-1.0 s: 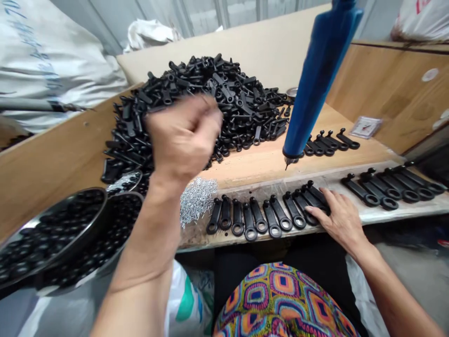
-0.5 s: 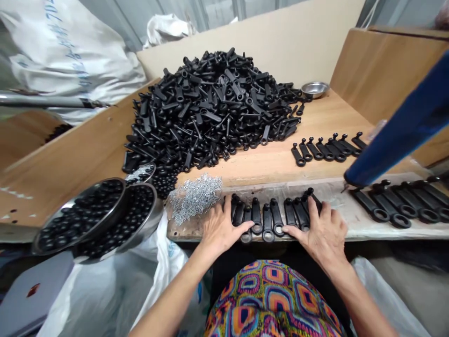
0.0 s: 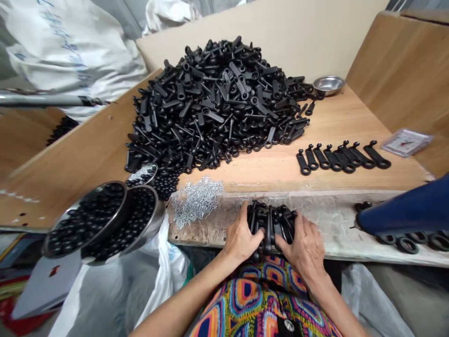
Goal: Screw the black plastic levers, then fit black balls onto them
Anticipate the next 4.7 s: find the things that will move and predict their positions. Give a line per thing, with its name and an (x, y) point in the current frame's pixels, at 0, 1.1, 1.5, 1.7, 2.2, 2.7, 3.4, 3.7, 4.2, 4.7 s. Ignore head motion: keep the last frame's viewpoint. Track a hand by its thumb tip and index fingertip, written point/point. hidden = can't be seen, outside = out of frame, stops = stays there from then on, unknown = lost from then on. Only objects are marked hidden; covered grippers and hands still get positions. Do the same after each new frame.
bunch of black plastic levers: (271, 227) (252, 223) (181, 262) (78, 310) (135, 323) (120, 321) hidden hidden hidden hidden
black plastic lever: (379, 232) (379, 232) (379, 232) (379, 232) (379, 232) (379, 232) (379, 232) (379, 232) (379, 232) (375, 215)
black plastic lever: (395, 228) (395, 228) (395, 228) (395, 228) (395, 228) (395, 228) (395, 228) (395, 228) (393, 223) (390, 218)
left hand: (260, 228)/(246, 201) (253, 225)/(252, 202) (189, 259)/(195, 230) (73, 309)/(94, 277) (150, 315)/(149, 323) outside (250, 323)/(265, 299) (309, 296)/(322, 289) (415, 264)/(435, 249) (425, 261)/(427, 254)
right hand: (280, 230)/(297, 210) (258, 227)/(259, 200) (205, 250)/(205, 223) (93, 303)/(97, 283) unknown

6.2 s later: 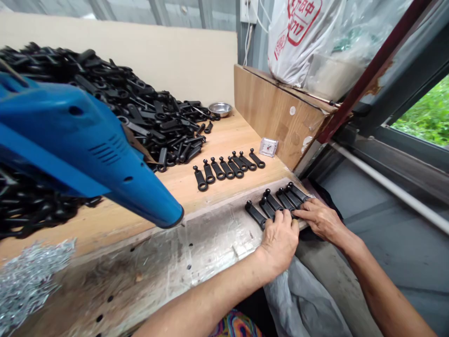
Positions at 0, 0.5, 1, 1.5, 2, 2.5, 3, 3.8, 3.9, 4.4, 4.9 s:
black plastic lever: (255, 214) (254, 215) (253, 218) (252, 218) (252, 212) (252, 212) (239, 226) (107, 311) (77, 320) (46, 314) (26, 309)
black plastic lever: (267, 209) (266, 209) (266, 211) (266, 210) (265, 206) (263, 205) (233, 222) (168, 260) (145, 265) hidden hidden
black plastic lever: (274, 202) (274, 202) (276, 203) (277, 203) (276, 201) (275, 200) (265, 206) (195, 246) (176, 247) (149, 247) (146, 248)
black plastic lever: (285, 200) (286, 201) (285, 202) (286, 202) (285, 201) (285, 200) (275, 206) (230, 263) (206, 273) (152, 263) (145, 264)
black plastic lever: (293, 197) (293, 197) (293, 197) (293, 198) (292, 197) (292, 197) (283, 200) (242, 248) (223, 254) (176, 243) (172, 245)
black plastic lever: (298, 192) (298, 193) (298, 192) (298, 192) (298, 192) (298, 192) (289, 196) (248, 240) (228, 245) (184, 236) (181, 236)
left hand: (292, 233)/(294, 225) (288, 237)/(288, 231) (285, 235)/(285, 226) (284, 234)/(286, 224) (283, 231)/(288, 225) (284, 227)/(286, 222) (272, 240)/(275, 235) (183, 306)/(191, 303) (161, 304)/(175, 295) (118, 300)/(154, 282) (108, 301)/(147, 277)
right hand: (304, 215)/(292, 216) (305, 214)/(294, 217) (304, 214)/(293, 215) (304, 214)/(292, 215) (304, 215)/(292, 214) (304, 214)/(293, 215) (292, 217)/(284, 218) (256, 278)/(248, 276) (233, 281)/(226, 285) (176, 277)/(171, 277) (177, 278)/(166, 267)

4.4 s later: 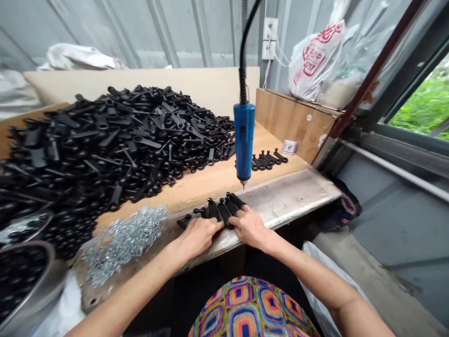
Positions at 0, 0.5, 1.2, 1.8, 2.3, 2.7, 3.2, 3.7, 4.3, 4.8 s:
black plastic lever: (184, 223) (177, 217) (177, 215) (177, 215) (177, 215) (177, 215) (177, 215) (174, 218) (168, 226) (169, 227)
black plastic lever: hidden hidden hidden (200, 213) (204, 219) (204, 219) (208, 229) (210, 233) stops
black plastic lever: (224, 212) (222, 211) (222, 211) (222, 211) (228, 218) (231, 224) (231, 224) (231, 224) (231, 224) (225, 216)
black plastic lever: (232, 206) (231, 206) (232, 205) (231, 205) (231, 205) (232, 206) (233, 207) (244, 210) (241, 210) (247, 211)
black plastic lever: (238, 201) (236, 201) (238, 199) (235, 198) (237, 199) (237, 199) (239, 201) (250, 204) (246, 204) (253, 206)
left hand: (207, 231)/(222, 228) (202, 231)/(219, 223) (208, 228)/(213, 226) (208, 230)/(214, 229) (217, 236)/(221, 227) (213, 237)/(220, 228) (218, 249)/(224, 243) (195, 242)/(199, 232) (188, 244)/(189, 244) (183, 252)/(188, 250)
right hand: (237, 224)/(233, 226) (239, 225)/(231, 218) (242, 221)/(238, 217) (232, 224)/(230, 220) (238, 229)/(234, 229) (246, 225)/(240, 219) (245, 218)/(240, 214) (251, 222)/(250, 218) (238, 230)/(234, 226) (211, 240)/(210, 236)

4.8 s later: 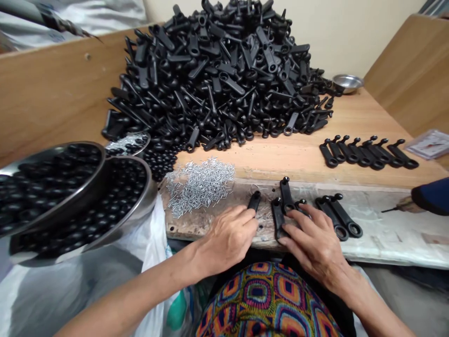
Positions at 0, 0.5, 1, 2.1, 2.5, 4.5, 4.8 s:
black plastic lever: (253, 202) (259, 198) (263, 208) (251, 212) (251, 211) (263, 214) (263, 214)
black plastic lever: (286, 195) (289, 197) (294, 219) stops
black plastic lever: (302, 209) (300, 206) (305, 215) (310, 218) stops
left hand: (253, 230)/(256, 228) (270, 220)/(281, 208) (254, 200)/(263, 179) (255, 190)/(263, 167) (255, 188)/(264, 166) unknown
right hand: (287, 235)/(284, 228) (294, 218)/(290, 215) (305, 241)/(297, 237) (349, 252)/(341, 239) (346, 251)/(340, 239) (393, 167)/(392, 167) unknown

